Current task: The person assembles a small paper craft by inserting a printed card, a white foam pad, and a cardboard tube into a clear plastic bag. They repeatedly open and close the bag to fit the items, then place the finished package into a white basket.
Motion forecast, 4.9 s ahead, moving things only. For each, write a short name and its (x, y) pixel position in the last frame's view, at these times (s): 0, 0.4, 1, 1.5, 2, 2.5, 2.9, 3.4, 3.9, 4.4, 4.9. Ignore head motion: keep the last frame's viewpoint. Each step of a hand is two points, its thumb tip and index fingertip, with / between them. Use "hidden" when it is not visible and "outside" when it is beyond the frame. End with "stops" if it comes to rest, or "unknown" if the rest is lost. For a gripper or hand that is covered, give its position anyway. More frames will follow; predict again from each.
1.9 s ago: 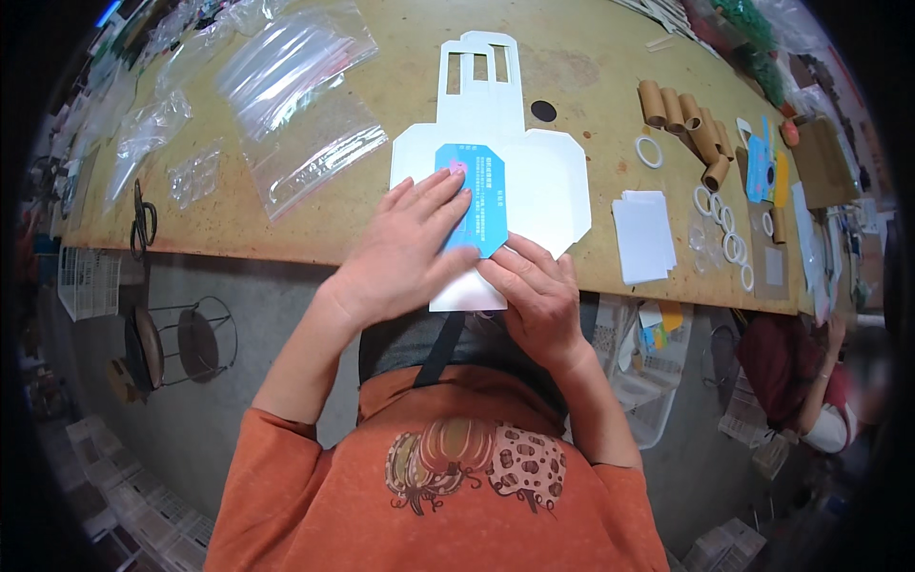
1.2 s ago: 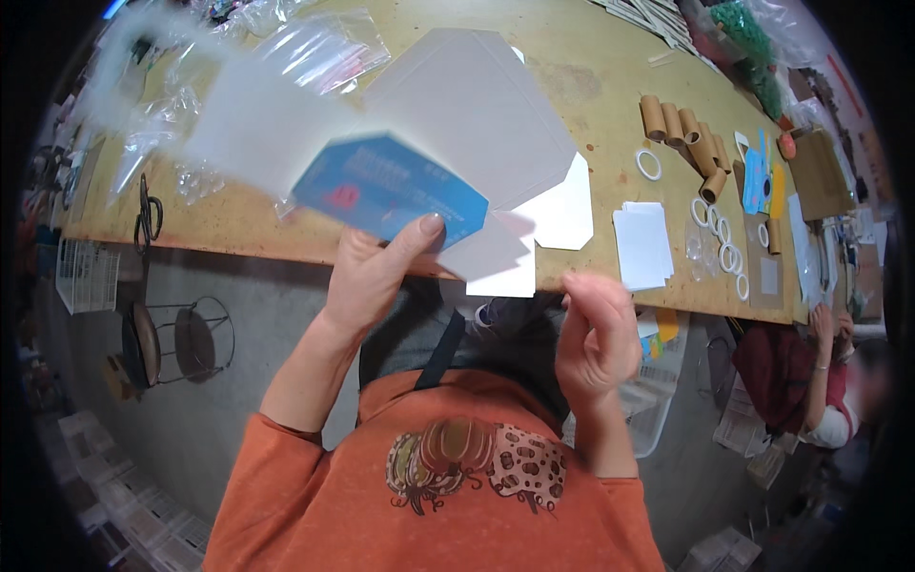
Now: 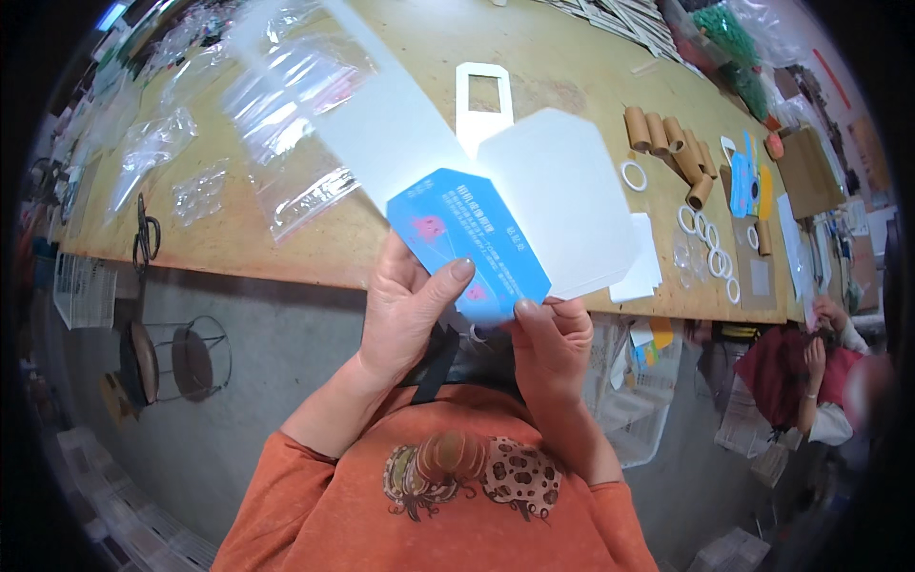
blue and white printed die-cut card: (479, 217) (505, 263) (515, 298) (512, 292) (505, 284) (509, 275) (547, 275) (554, 273) (529, 255) (512, 233) (512, 233)
clear zip bag: (296, 174) (296, 174) (296, 174) (296, 174) (296, 174) (296, 174) (296, 174) (307, 161) (413, 136) (495, 182) (445, 213)
left hand: (471, 265)/(446, 208) (438, 223)/(444, 172) (432, 225)/(457, 192) (400, 209)/(458, 197) (445, 219)/(445, 176) (507, 280)/(510, 254) (505, 293)/(511, 266) (319, 207)/(317, 199) (385, 212)/(383, 207) (497, 241)/(495, 235) (529, 259)/(518, 244)
right hand: (526, 305)/(525, 279) (523, 322)/(523, 286) (520, 343)/(515, 293) (517, 337)/(516, 293) (515, 332)/(517, 294) (524, 316)/(518, 282) (548, 317)/(550, 289) (562, 301)/(564, 277) (540, 283)/(558, 251) (599, 301)/(617, 282) (553, 240)/(552, 246)

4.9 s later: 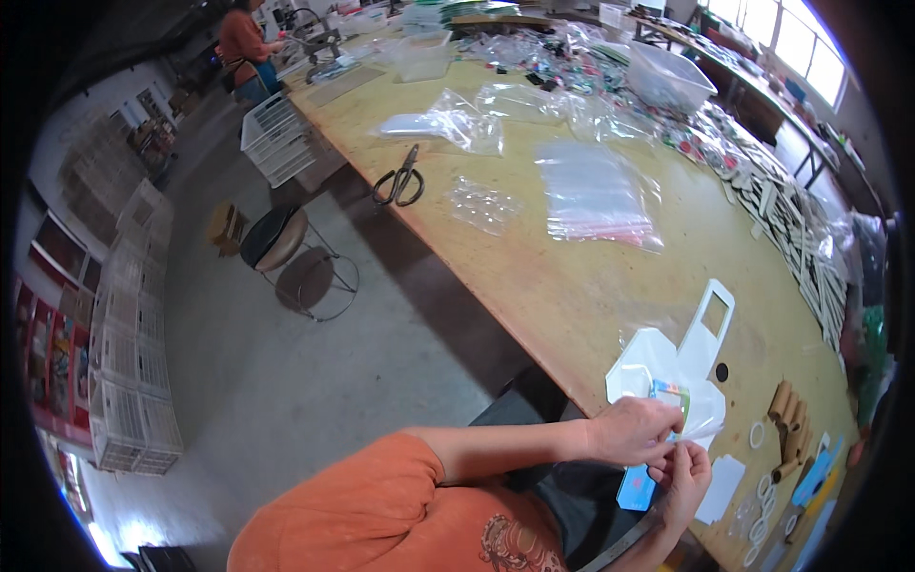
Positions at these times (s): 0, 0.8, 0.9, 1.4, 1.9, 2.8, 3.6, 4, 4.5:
blue and white printed die-cut card: (669, 408) (669, 408) (669, 408) (669, 408) (669, 408) (669, 408) (669, 408) (673, 445) (669, 449)
left hand: (665, 444)/(667, 429) (647, 451)/(653, 454) (640, 446)/(651, 446) (647, 446)/(663, 433) (652, 441)/(663, 423) (652, 435)/(652, 430) (655, 431)/(662, 421) (662, 427)/(668, 421) (648, 419)/(663, 411)
right hand: (682, 441)/(677, 445) (680, 441)/(668, 447) (671, 439)/(659, 438) (686, 433)/(668, 432) (667, 438)/(660, 438) (652, 444)/(656, 446) (698, 442)/(715, 428) (682, 485)/(686, 486) (665, 486)/(647, 469)

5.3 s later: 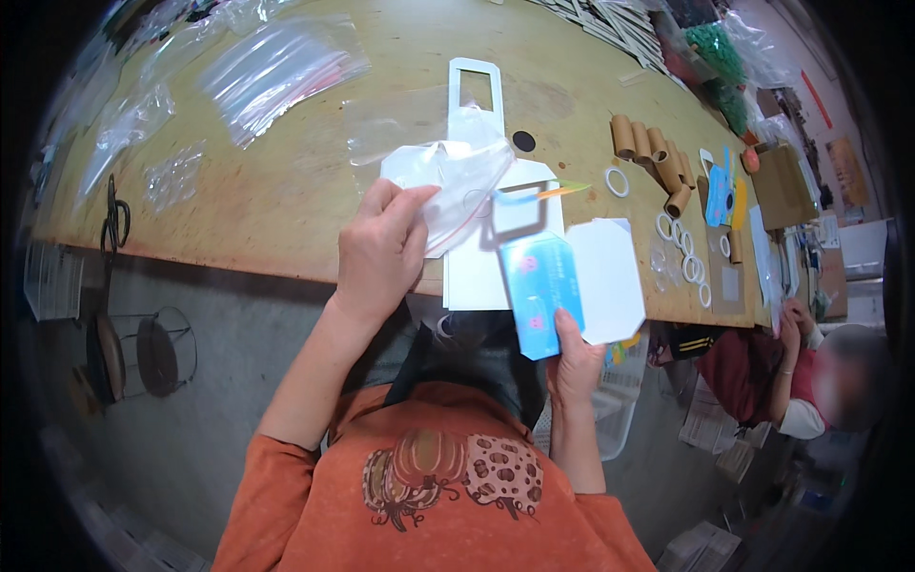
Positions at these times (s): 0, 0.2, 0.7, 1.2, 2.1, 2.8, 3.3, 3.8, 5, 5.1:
blue and white printed die-cut card: (562, 275) (580, 292) (548, 297) (533, 293) (533, 278) (528, 275) (527, 239) (496, 244) (491, 183) (491, 183)
clear zip bag: (429, 164) (424, 154) (445, 174) (431, 181) (433, 181) (475, 161) (513, 196) (473, 208) (500, 190) (504, 190)
left hand: (418, 219)/(432, 196) (426, 211)/(440, 188) (452, 240)/(467, 207) (472, 236)/(469, 222) (496, 211)/(498, 202) (535, 215)/(547, 207) (525, 273)/(554, 260) (483, 274)/(498, 259) (492, 263)/(497, 257) (492, 261)/(498, 255)
right hand: (558, 313)/(575, 283) (570, 343)/(589, 308) (543, 337)/(554, 313) (533, 333)/(540, 308) (519, 321)/(531, 286) (507, 314)/(509, 286) (524, 296)/(531, 265) (506, 278)/(502, 266) (571, 312)/(579, 296) (603, 308)/(620, 279)

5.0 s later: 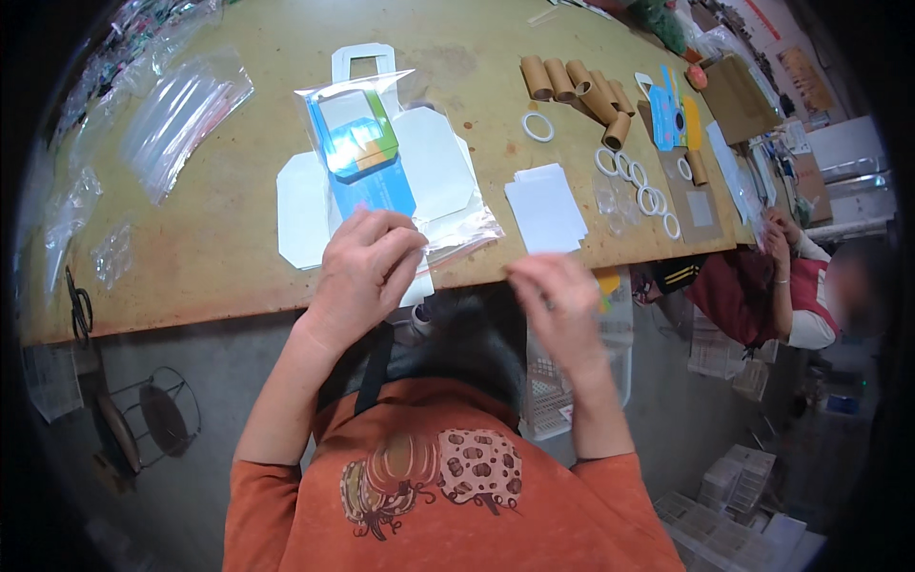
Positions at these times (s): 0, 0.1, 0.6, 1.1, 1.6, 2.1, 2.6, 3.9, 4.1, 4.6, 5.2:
thin translucent white sheet: (545, 209) (546, 213) (543, 209) (543, 210) (557, 223) (518, 235) (517, 236) (435, 283) (440, 264) (438, 219) (443, 227)
left hand: (411, 249)/(414, 242) (411, 248)/(414, 240) (406, 247)/(409, 237) (390, 247)/(393, 229) (376, 237)/(373, 226) (375, 237)/(375, 225) (375, 238)/(375, 223) (372, 220)/(374, 212) (375, 221)/(375, 211) (390, 229)/(387, 220) (402, 222)/(372, 186)
right hand: (513, 281)/(517, 262) (552, 268)/(563, 232) (536, 259)/(543, 245) (547, 244)/(548, 238) (569, 235)/(566, 237) (543, 266)/(541, 254) (524, 281)/(531, 261) (487, 329)/(490, 324) (479, 305)/(479, 300) (469, 271)/(471, 262) (471, 275)/(472, 270)

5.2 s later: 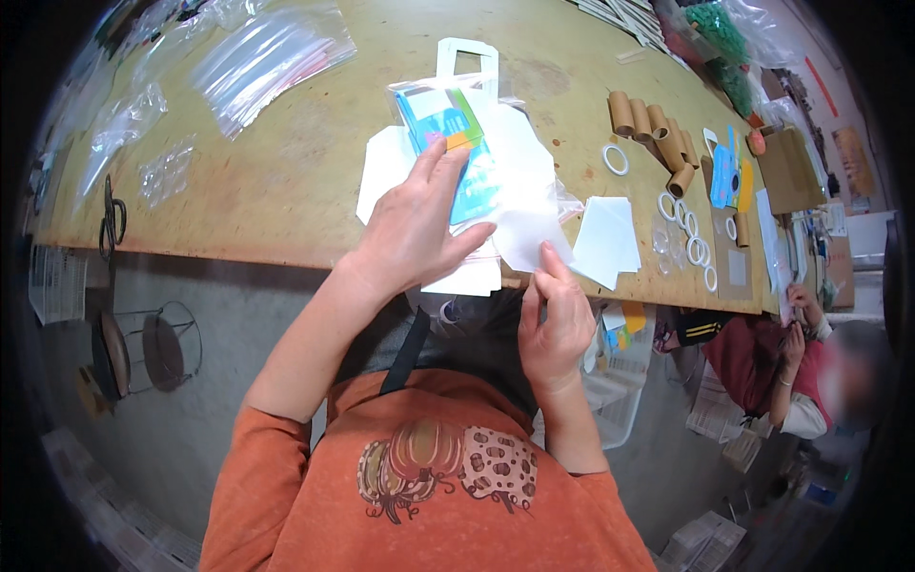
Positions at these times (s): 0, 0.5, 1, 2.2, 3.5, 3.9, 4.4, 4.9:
thin translucent white sheet: (529, 229) (525, 236) (539, 236) (513, 203) (505, 157) (515, 161) (521, 175) (521, 175)
white ring: (615, 159) (615, 159) (615, 159) (615, 159) (615, 159) (615, 159) (614, 157) (568, 237)
left hand: (481, 216)/(458, 176) (476, 209)/(441, 190) (458, 214)/(443, 197) (477, 201)/(506, 174) (471, 221)/(506, 193) (468, 209)/(480, 143) (456, 218)/(482, 177) (453, 201)/(482, 158)
right hand: (533, 281)/(537, 276) (528, 284)/(532, 280) (547, 287)/(555, 283) (489, 245)/(484, 216) (476, 213)/(465, 161) (481, 212)/(469, 167) (622, 187)/(622, 169) (575, 276)/(577, 266)

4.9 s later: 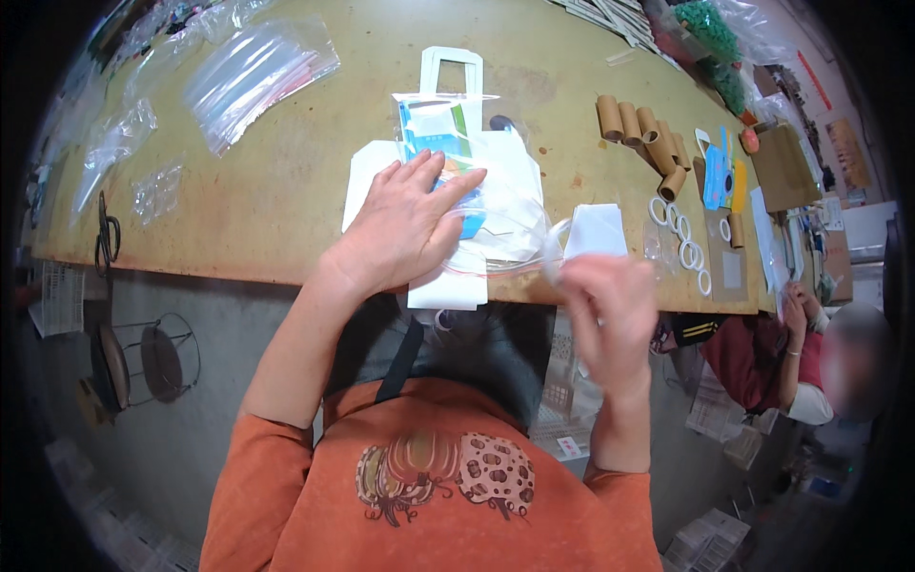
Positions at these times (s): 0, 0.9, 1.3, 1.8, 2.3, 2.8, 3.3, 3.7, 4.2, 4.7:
white ring: (558, 249) (498, 198) (499, 204) (499, 204) (499, 204) (499, 204) (499, 204) (499, 204) hidden hidden
small clear lens: (658, 271) (658, 271) (658, 271) (654, 268) (518, 266) (500, 222) (501, 208) (501, 208) hidden hidden
brown cardboard tube: (609, 117) (609, 117) (609, 117) (609, 117) (609, 117) (609, 117) (608, 115) (588, 199) (507, 191) (502, 198)
left hand: (442, 212)/(471, 167) (439, 224)/(480, 181) (437, 226)/(465, 192) (434, 222)/(466, 188) (445, 214)/(469, 182) (449, 220)/(472, 186) (450, 227)/(470, 184) (458, 217)/(484, 173) (467, 221)/(509, 181) (456, 266)/(493, 201)
right hand: (565, 287)/(567, 278) (487, 239)/(485, 214) (586, 288)/(591, 278) (648, 272)/(658, 274) (532, 284)/(532, 274) (518, 252)/(516, 236) (605, 128)/(621, 119) (584, 244)/(605, 216) (495, 230)/(524, 213) (538, 263)/(534, 226)

